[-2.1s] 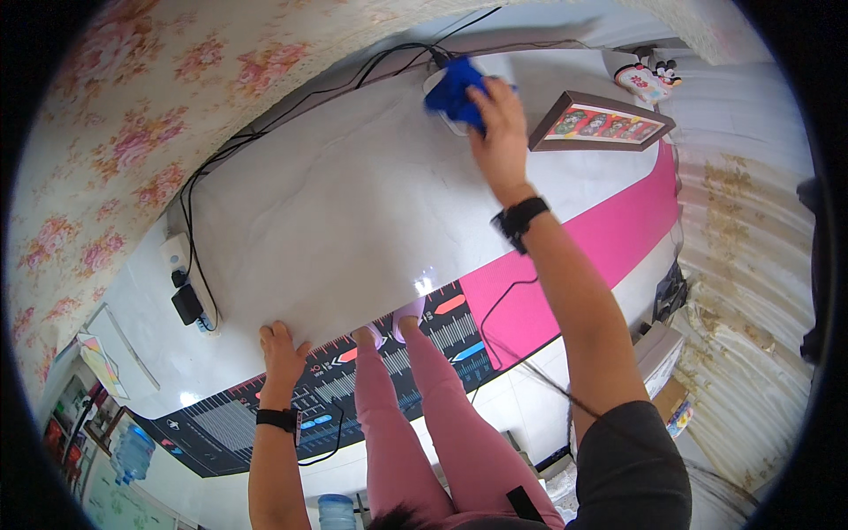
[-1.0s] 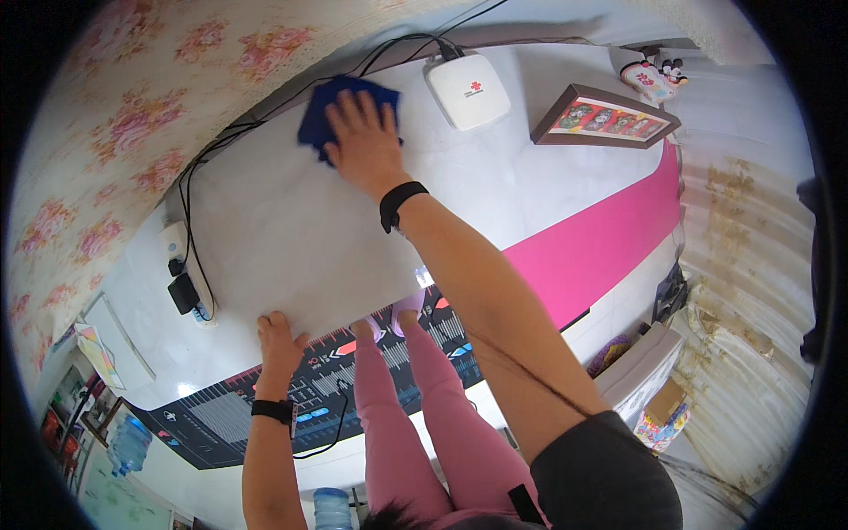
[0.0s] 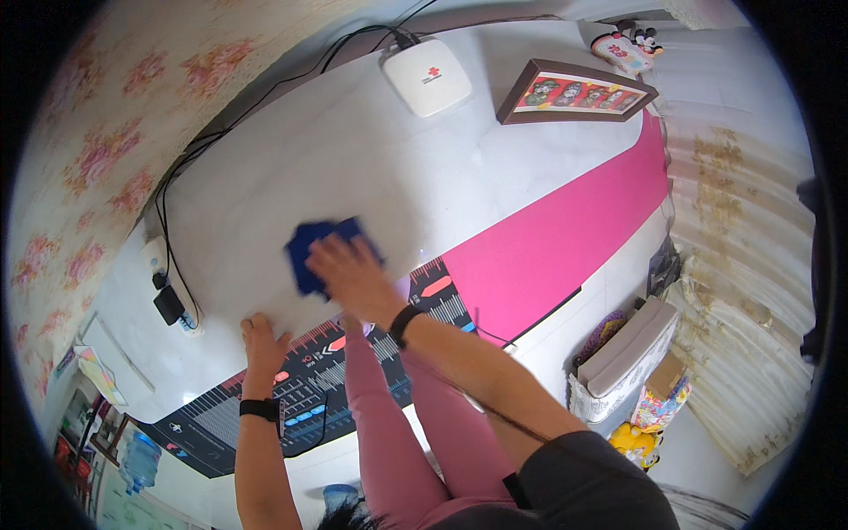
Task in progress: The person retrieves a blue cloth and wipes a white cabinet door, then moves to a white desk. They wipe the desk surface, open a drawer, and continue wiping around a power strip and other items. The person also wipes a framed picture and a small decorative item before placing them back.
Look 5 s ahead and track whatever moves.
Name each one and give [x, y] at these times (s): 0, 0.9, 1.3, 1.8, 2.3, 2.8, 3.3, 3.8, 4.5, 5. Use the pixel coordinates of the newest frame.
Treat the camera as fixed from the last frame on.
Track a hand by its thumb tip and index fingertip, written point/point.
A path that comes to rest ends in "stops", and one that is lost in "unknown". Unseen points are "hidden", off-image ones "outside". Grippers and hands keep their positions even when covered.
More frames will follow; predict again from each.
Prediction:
blue cloth: [329, 254] [314, 299] [307, 106] [378, 213] [227, 334] [340, 265] [190, 359] [202, 353] [192, 346] [213, 341]
left hand: [285, 338]/[267, 322] [283, 338]/[264, 327] [287, 337]/[267, 324] [278, 361]/[271, 361] [285, 398]/[274, 391] [305, 419]/[296, 413] [321, 434]/[314, 428] [317, 434]/[310, 429] [183, 375]/[181, 375] [172, 361]/[174, 368]
right hand: [340, 278]/[322, 250] [329, 322]/[302, 311] [291, 126]/[285, 94] [379, 244]/[357, 220] [239, 359]/[217, 346] [342, 293]/[320, 269] [196, 372]/[181, 361] [208, 361]/[194, 352] [204, 352]/[196, 346] [225, 348]/[206, 341]

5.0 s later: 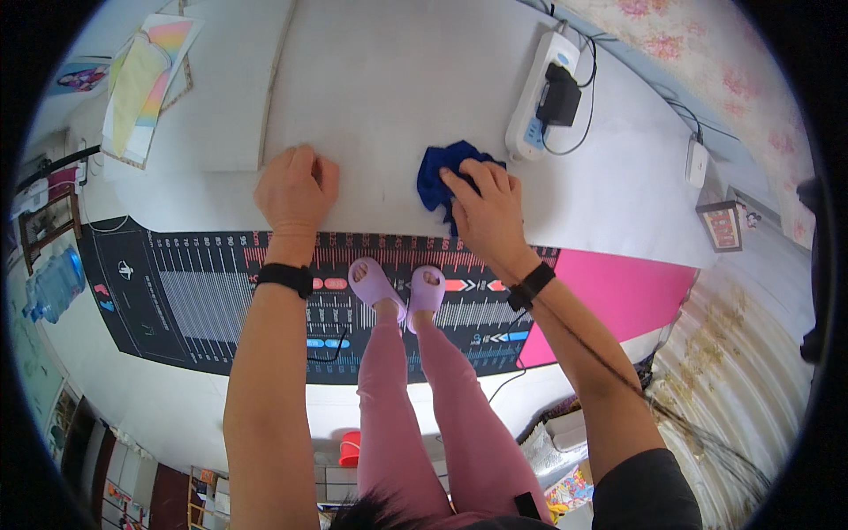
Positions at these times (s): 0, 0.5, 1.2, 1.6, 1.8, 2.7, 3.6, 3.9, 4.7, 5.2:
blue cloth: [454, 180] [453, 174] [479, 177] [455, 190] [458, 188] [453, 170] [472, 160] [450, 146] [556, 204] [496, 237]
left hand: [320, 157]/[309, 168] [321, 165]/[308, 176] [337, 152]/[316, 163] [339, 151]/[317, 161] [340, 150]/[320, 156] [386, 153]/[385, 146] [427, 180]/[439, 148] [417, 168]/[419, 145] [328, 160]/[325, 131] [420, 230]/[417, 195]
right hand: [459, 201]/[446, 173] [438, 212]/[444, 177] [435, 172]/[435, 150] [441, 143]/[443, 139] [438, 141]/[442, 140] [436, 119]/[439, 117] [438, 186]/[440, 154] [416, 169]/[407, 136] [575, 210]/[567, 191] [532, 238]/[507, 206]

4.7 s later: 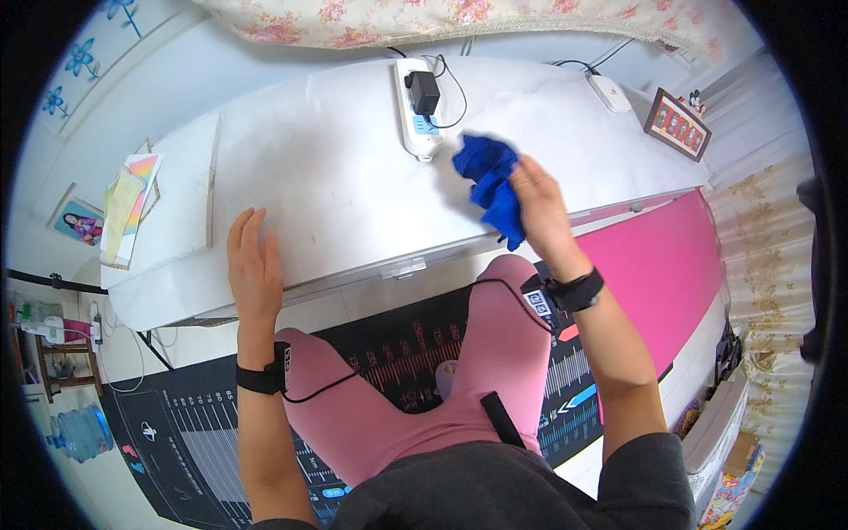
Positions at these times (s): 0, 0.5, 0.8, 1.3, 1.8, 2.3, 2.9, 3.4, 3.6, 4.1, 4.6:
blue cloth: [490, 183] [420, 209] [354, 276] [373, 251] [442, 229] [363, 216] [298, 219] [269, 229] [314, 219] [309, 219] [251, 252]
left hand: [269, 235]/[261, 211] [350, 247]/[336, 216] [328, 272]/[334, 240] [316, 275]/[314, 230] [319, 269]/[304, 218] [266, 239]/[253, 214] [336, 233]/[334, 210] [298, 231]/[304, 207] [340, 226]/[354, 202] [346, 212]/[351, 202] [277, 239]/[280, 226]
right hand: [508, 171]/[493, 166] [446, 180]/[413, 177] [392, 241]/[366, 237] [457, 199]/[433, 189] [477, 231]/[476, 205] [355, 270]/[353, 227] [353, 251]/[335, 223] [456, 187]/[454, 172] [450, 191]/[450, 175] stops

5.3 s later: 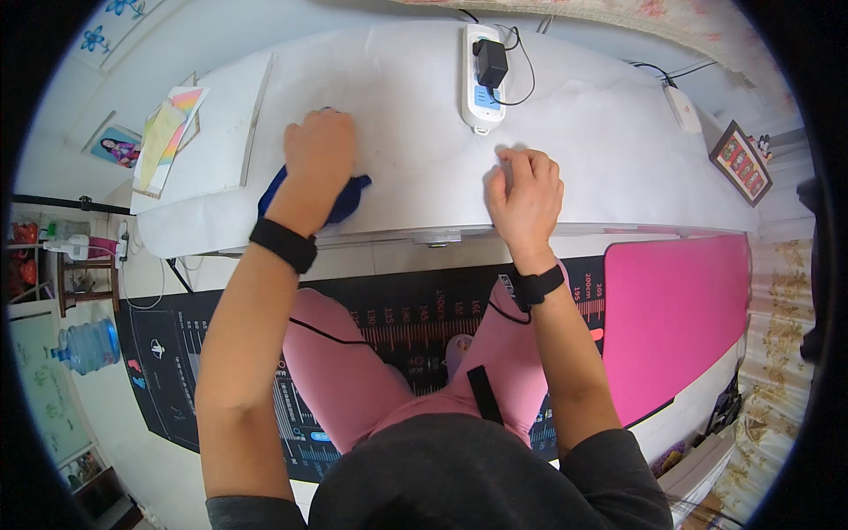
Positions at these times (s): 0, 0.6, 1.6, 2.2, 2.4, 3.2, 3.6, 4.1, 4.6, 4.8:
blue cloth: [318, 193] [324, 178] [323, 174] [326, 171] [327, 169] [325, 171] [318, 163] [329, 172] [333, 173] [397, 175]
left hand: [345, 140]/[338, 137] [372, 150]/[360, 146] [361, 147]/[353, 146] [372, 144]/[364, 143] [371, 145]/[362, 142] [370, 139]/[362, 139] [364, 139]/[361, 138] [368, 147]/[362, 148] [381, 180]/[382, 154] [432, 193]/[429, 158]

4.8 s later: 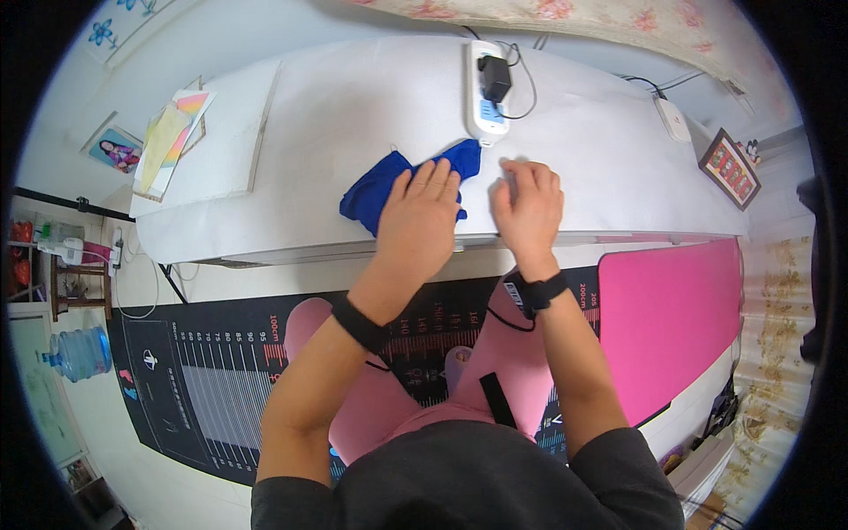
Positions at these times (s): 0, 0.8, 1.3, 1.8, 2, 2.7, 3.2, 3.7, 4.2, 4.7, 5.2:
blue cloth: [403, 185] [342, 181] [388, 175] [424, 156] [412, 149] [421, 162] [366, 161] [459, 201] [549, 171] [552, 140] [624, 97]
left hand: [437, 203]/[434, 169] [261, 191]/[261, 182] [293, 181]/[287, 187] [295, 183]/[288, 189] [311, 180]/[303, 183] [327, 193]/[324, 190] [315, 195]/[299, 173] [320, 199]/[304, 174] [308, 199]/[295, 175] [505, 185]/[491, 187] [507, 190]/[494, 196]
right hand: [504, 186]/[508, 165] [325, 235]/[318, 206] [375, 224]/[366, 200] [382, 206]/[381, 197] [369, 203]/[367, 195] [395, 232]/[377, 210] [344, 237]/[326, 212] [440, 260]/[425, 226] [507, 212]/[506, 180] [548, 186]/[532, 161] [604, 97]/[598, 84]

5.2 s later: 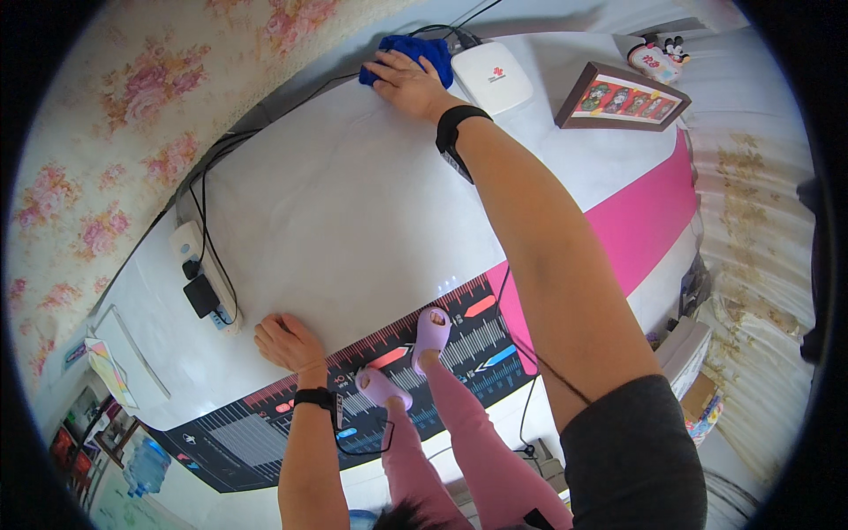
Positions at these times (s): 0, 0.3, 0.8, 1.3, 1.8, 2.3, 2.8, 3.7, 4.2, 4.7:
blue cloth: [411, 64] [456, 158] [384, 262] [462, 183] [582, 154] [573, 161] [602, 169] [589, 157] [554, 109] [523, 52]
brown framed picture: [623, 101] [623, 101] [623, 101] [623, 101] [623, 101] [623, 101] [632, 112] [614, 186] [554, 272] [569, 263]
left hand: [285, 312]/[280, 319] [285, 310]/[280, 316] [280, 307]/[274, 314] [278, 307]/[273, 314] [261, 317]/[258, 325] [479, 187]/[467, 151] [610, 110]/[609, 103] [541, 266]/[555, 236] [490, 411]/[490, 386] [543, 390]/[527, 382]
right hand: [375, 89]/[367, 67] [438, 205]/[429, 174] [377, 336]/[362, 307] [421, 240]/[420, 205] [551, 179]/[552, 150] [559, 205]/[548, 178] [568, 211]/[560, 183] [612, 195]/[598, 184] [564, 153]/[550, 132] [518, 77]/[501, 58]

